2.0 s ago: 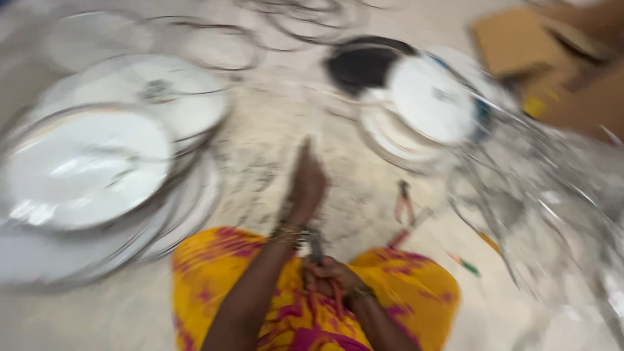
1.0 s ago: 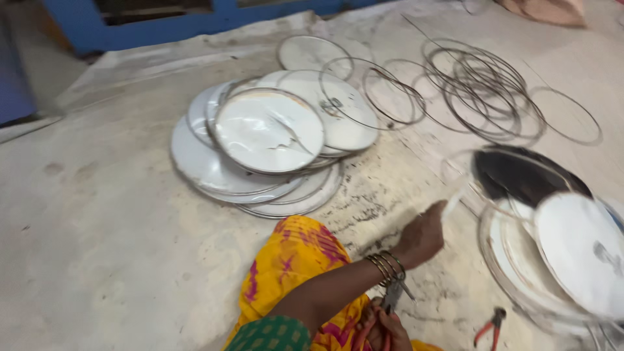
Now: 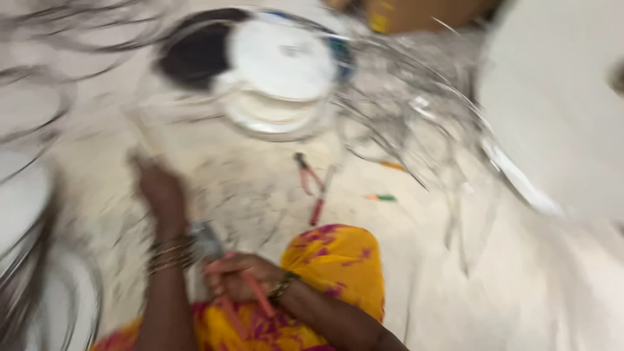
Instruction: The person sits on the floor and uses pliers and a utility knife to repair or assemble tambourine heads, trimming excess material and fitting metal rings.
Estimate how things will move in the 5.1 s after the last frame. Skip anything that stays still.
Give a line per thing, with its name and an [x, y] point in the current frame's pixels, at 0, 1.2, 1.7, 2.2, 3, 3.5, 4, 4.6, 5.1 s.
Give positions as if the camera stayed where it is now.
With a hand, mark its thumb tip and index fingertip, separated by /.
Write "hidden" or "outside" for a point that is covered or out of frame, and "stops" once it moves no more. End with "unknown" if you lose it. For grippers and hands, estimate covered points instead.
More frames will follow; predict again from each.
small cream drumhead: [168, 180] hidden [169, 167] [181, 170] [169, 158] [159, 158] [182, 176] [116, 176] [133, 185]
large red-handled pliers: [226, 273] [215, 230] [210, 268] [220, 261] [223, 264] [223, 266] [215, 289] [200, 291] [210, 290]
silver metal rim strip: hidden hidden [193, 234] [195, 230] [204, 228] [229, 228] [195, 280] [204, 220] [223, 203]
right hand: [219, 264]/[213, 273] [234, 243]/[226, 244] [208, 276]/[191, 288] [214, 263]/[199, 272] [216, 254]/[206, 265] [212, 262]/[201, 267] [202, 296]/[200, 295] [192, 290]/[165, 285] [205, 269]/[190, 285]

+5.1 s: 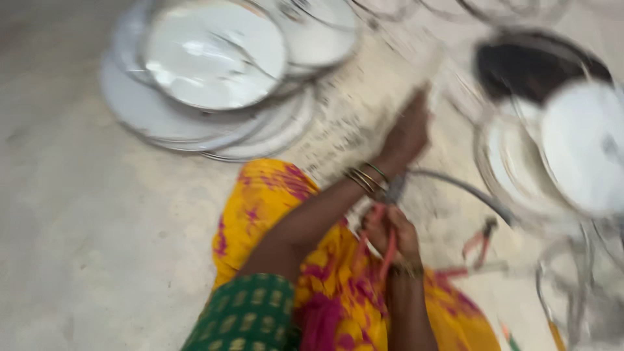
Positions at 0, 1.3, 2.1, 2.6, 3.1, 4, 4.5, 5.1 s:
small cream drumhead: [417, 117] [420, 101] [434, 113] [450, 136] [396, 102] [349, 129] [356, 129] [383, 139]
large red-handled pliers: [384, 222] [375, 220] [414, 220] [440, 244] [447, 296] [459, 241] [429, 242] [434, 238]
silver metal rim strip: [463, 185] [477, 245] [549, 207] [582, 252] [493, 264] [494, 240] [439, 211] [443, 199]
left hand: [431, 116]/[425, 85] [436, 110]/[418, 89] [470, 112]/[467, 89] [501, 140]/[501, 115] [402, 40]/[396, 39] [308, 116]/[301, 117] [307, 118]/[310, 117] [362, 145]/[362, 144]
right hand: [397, 208]/[377, 206] [390, 214]/[368, 194] [429, 209]/[413, 205] [459, 233]/[447, 225] [453, 303]/[431, 291] [457, 227]/[458, 223] [434, 240]/[464, 233] [441, 216]/[455, 206]

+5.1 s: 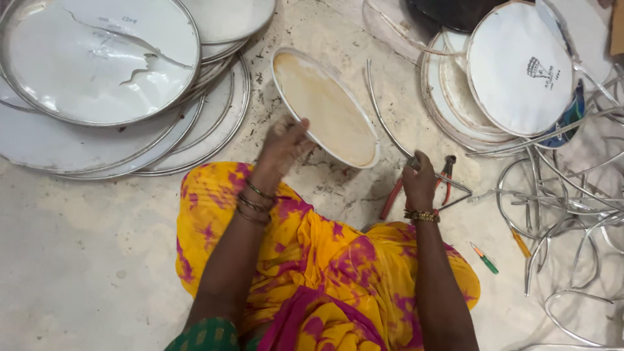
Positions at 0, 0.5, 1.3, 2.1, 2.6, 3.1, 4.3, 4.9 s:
small cream drumhead: [326, 107] [344, 148] [353, 142] [361, 139] [361, 151] [357, 143] [356, 132] [355, 135]
large red-handled pliers: [402, 187] [407, 202] stops
silver metal rim strip: [402, 149] [403, 106] stops
left hand: [305, 120]/[306, 118] [367, 140]/[366, 139] [401, 133]/[397, 120] [404, 139]/[406, 124] [395, 152]/[397, 135] [406, 164]/[412, 144] [398, 120]/[425, 84] [392, 124]/[426, 97]
right hand: [404, 166]/[415, 151] [392, 159]/[403, 145] [414, 138]/[421, 132] [422, 135]/[414, 138] [408, 141]/[399, 146] [404, 139]/[393, 141] [397, 128]/[386, 116] [404, 130]/[396, 124]

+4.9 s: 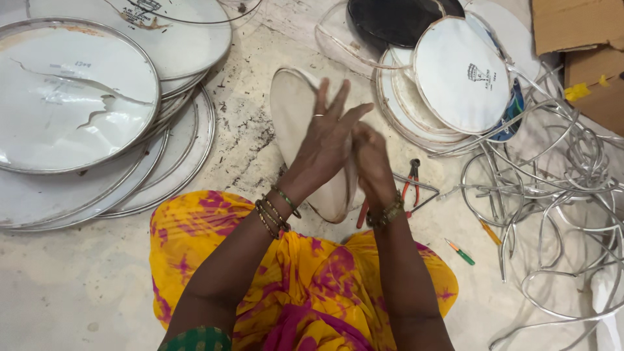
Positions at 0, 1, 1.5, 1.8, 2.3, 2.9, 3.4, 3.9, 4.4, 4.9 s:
small cream drumhead: [312, 144] [374, 146] [454, 145] [460, 145] [436, 141] [406, 160] [467, 79] [439, 67] stops
dark wire ring: hidden [305, 142] [220, 113] [217, 119] [227, 124] [231, 125] [232, 124] [239, 113] [254, 99] [317, 132]
left hand: [343, 129]/[368, 101] [252, 107]/[264, 101] [141, 118]/[150, 108] [170, 137]/[174, 125] [180, 139]/[179, 130] [179, 141]/[179, 132] [177, 143]/[179, 132] [195, 131]/[196, 122] [211, 131]/[222, 121] [193, 125]/[205, 122]
right hand: [359, 134]/[350, 130] [410, 130]/[419, 142] [478, 171]/[490, 187] [512, 165]/[510, 187] [484, 169]/[502, 181] [464, 172]/[464, 171] [498, 124]/[496, 120] [364, 147]/[361, 128] [287, 143]/[280, 134] [362, 65]/[344, 70]

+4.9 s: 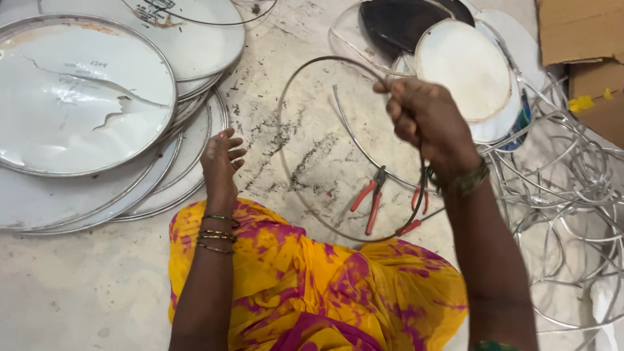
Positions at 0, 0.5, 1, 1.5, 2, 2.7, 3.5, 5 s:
large red-handled pliers: [372, 195] [372, 195] [372, 195] [372, 195] [372, 195] [372, 195] [358, 189] [358, 190]
silver metal rim strip: [372, 162] [372, 162] [372, 162] [397, 170] [521, 152] hidden hidden hidden
large torn white drumhead: [80, 96] [80, 96] [80, 96] [80, 96] [80, 96] [80, 96] [94, 110] [126, 89]
left hand: [222, 135]/[232, 131] [228, 140]/[235, 137] [232, 145]/[237, 143] [234, 145]/[238, 145] [239, 148]/[243, 147] [237, 144]/[240, 144] [163, 131]/[166, 126] [83, 124]/[68, 130]

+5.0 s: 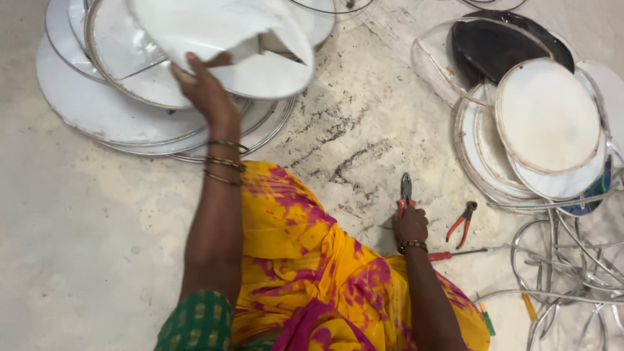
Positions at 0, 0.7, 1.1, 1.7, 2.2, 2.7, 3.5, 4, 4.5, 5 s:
large red-handled pliers: [406, 200] [408, 219] stops
large torn white drumhead: [224, 39] [367, 104] [384, 126] [412, 129] [436, 121] [431, 125] [414, 130] [412, 124] [432, 181] [481, 167]
left hand: [188, 55]/[172, 58] [299, 92]/[310, 92] [304, 104]/[314, 105] [290, 100]/[313, 96] [291, 99]/[322, 96] [293, 99]/[325, 98] [313, 103]/[323, 93] [361, 115]/[367, 88] [422, 155]/[468, 149] [400, 128]/[399, 80]
right hand: [394, 215]/[407, 209] [450, 181]/[443, 174] [463, 185]/[459, 171] [464, 191]/[469, 179] [482, 198]/[495, 186] [479, 201]/[485, 186] [481, 200]/[481, 180] [501, 190]/[524, 178] [529, 188]/[530, 174] [567, 215]/[556, 213]

